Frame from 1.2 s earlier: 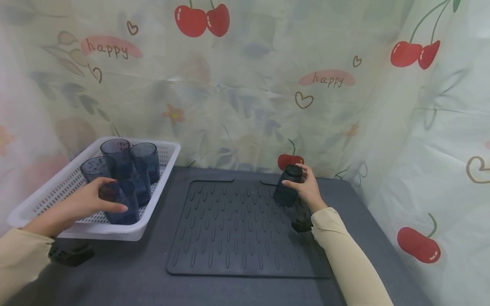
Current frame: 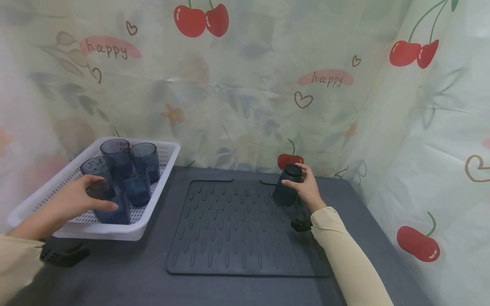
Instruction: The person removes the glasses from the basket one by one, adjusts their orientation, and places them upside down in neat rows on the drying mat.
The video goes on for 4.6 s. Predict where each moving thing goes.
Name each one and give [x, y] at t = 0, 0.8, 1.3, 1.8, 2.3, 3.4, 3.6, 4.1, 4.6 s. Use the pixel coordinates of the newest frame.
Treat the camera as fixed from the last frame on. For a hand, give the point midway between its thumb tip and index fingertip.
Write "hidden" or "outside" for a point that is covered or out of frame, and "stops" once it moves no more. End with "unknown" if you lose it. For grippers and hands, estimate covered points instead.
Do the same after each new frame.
dark blue translucent glass: [109, 203] [106, 194] [103, 185] [104, 177] [116, 177] [146, 186] [148, 187] [155, 189] [163, 190]
left hand: [115, 191] [112, 178] [113, 171] [112, 163] [122, 165] [149, 174] [150, 174] [157, 175] [166, 178]
right hand: [288, 171] [289, 171] [289, 171] [288, 171] [288, 170] [290, 160] [290, 159] [284, 156] [269, 164]

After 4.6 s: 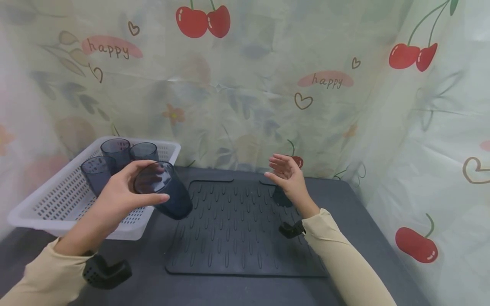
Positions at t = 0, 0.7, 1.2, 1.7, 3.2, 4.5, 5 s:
dark blue translucent glass: [165, 190] [185, 193] [198, 195] [203, 192] [215, 196] [222, 196] [223, 197]
left hand: [167, 178] [187, 180] [196, 182] [198, 179] [206, 188] [207, 195] [208, 195]
right hand: [270, 165] [254, 177] [248, 184] [239, 192] [234, 203] [245, 191] [245, 193]

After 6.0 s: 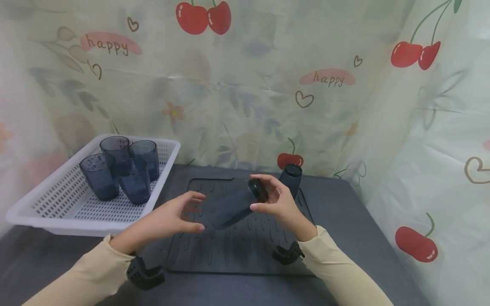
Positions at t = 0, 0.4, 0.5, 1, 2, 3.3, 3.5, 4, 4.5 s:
dark blue translucent glass: [234, 204] [241, 206] [242, 207] [246, 203] [248, 190] [251, 178] [250, 178] stops
left hand: [208, 208] [200, 226] [198, 232] [197, 239] [198, 242] stops
right hand: [251, 189] [252, 189] [253, 189] [254, 186] [252, 175] [252, 163] stops

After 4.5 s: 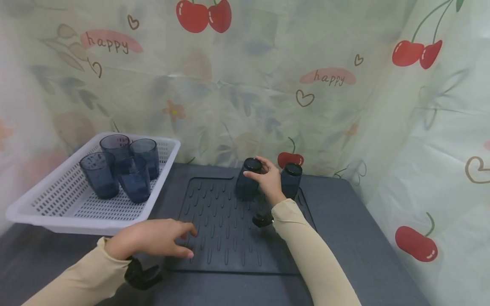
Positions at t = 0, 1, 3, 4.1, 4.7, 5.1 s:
left hand: [197, 243] [198, 246] [200, 243] [202, 232] [180, 173] [163, 152]

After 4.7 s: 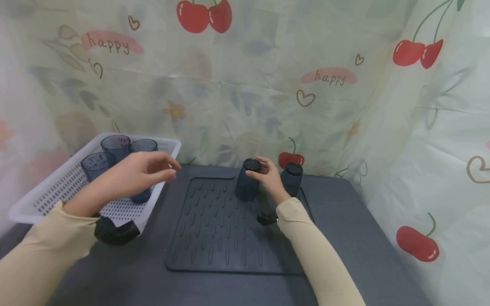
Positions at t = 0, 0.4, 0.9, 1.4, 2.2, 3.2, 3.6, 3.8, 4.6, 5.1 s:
dark blue translucent glass: [96, 167] [96, 167] [96, 167] [96, 167] [96, 167] [102, 175] [102, 175] [102, 176] [99, 178] [93, 169]
left hand: [181, 173] [163, 152] [144, 135] [119, 123] [102, 155] [107, 162] [107, 163] [107, 164] [104, 167] [87, 156]

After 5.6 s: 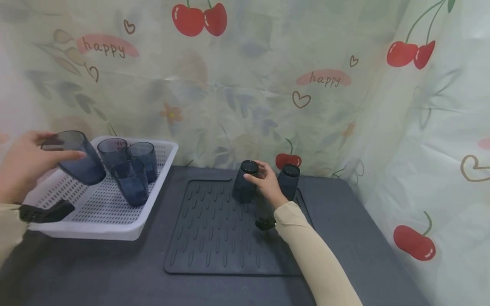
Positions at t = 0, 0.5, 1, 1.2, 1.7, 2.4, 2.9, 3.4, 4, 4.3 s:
dark blue translucent glass: [76, 157] [87, 147] [123, 156] [135, 162] [155, 172] [178, 178] [192, 180] [202, 182] [210, 184] [218, 184]
left hand: [72, 141] [86, 131] [120, 145] [132, 150] [152, 161] [175, 166] [187, 169] [196, 172] [198, 175] [199, 183]
right hand: [250, 167] [250, 167] [250, 166] [252, 164] [256, 156] [242, 168] [222, 184] [216, 191] [223, 189] [233, 182]

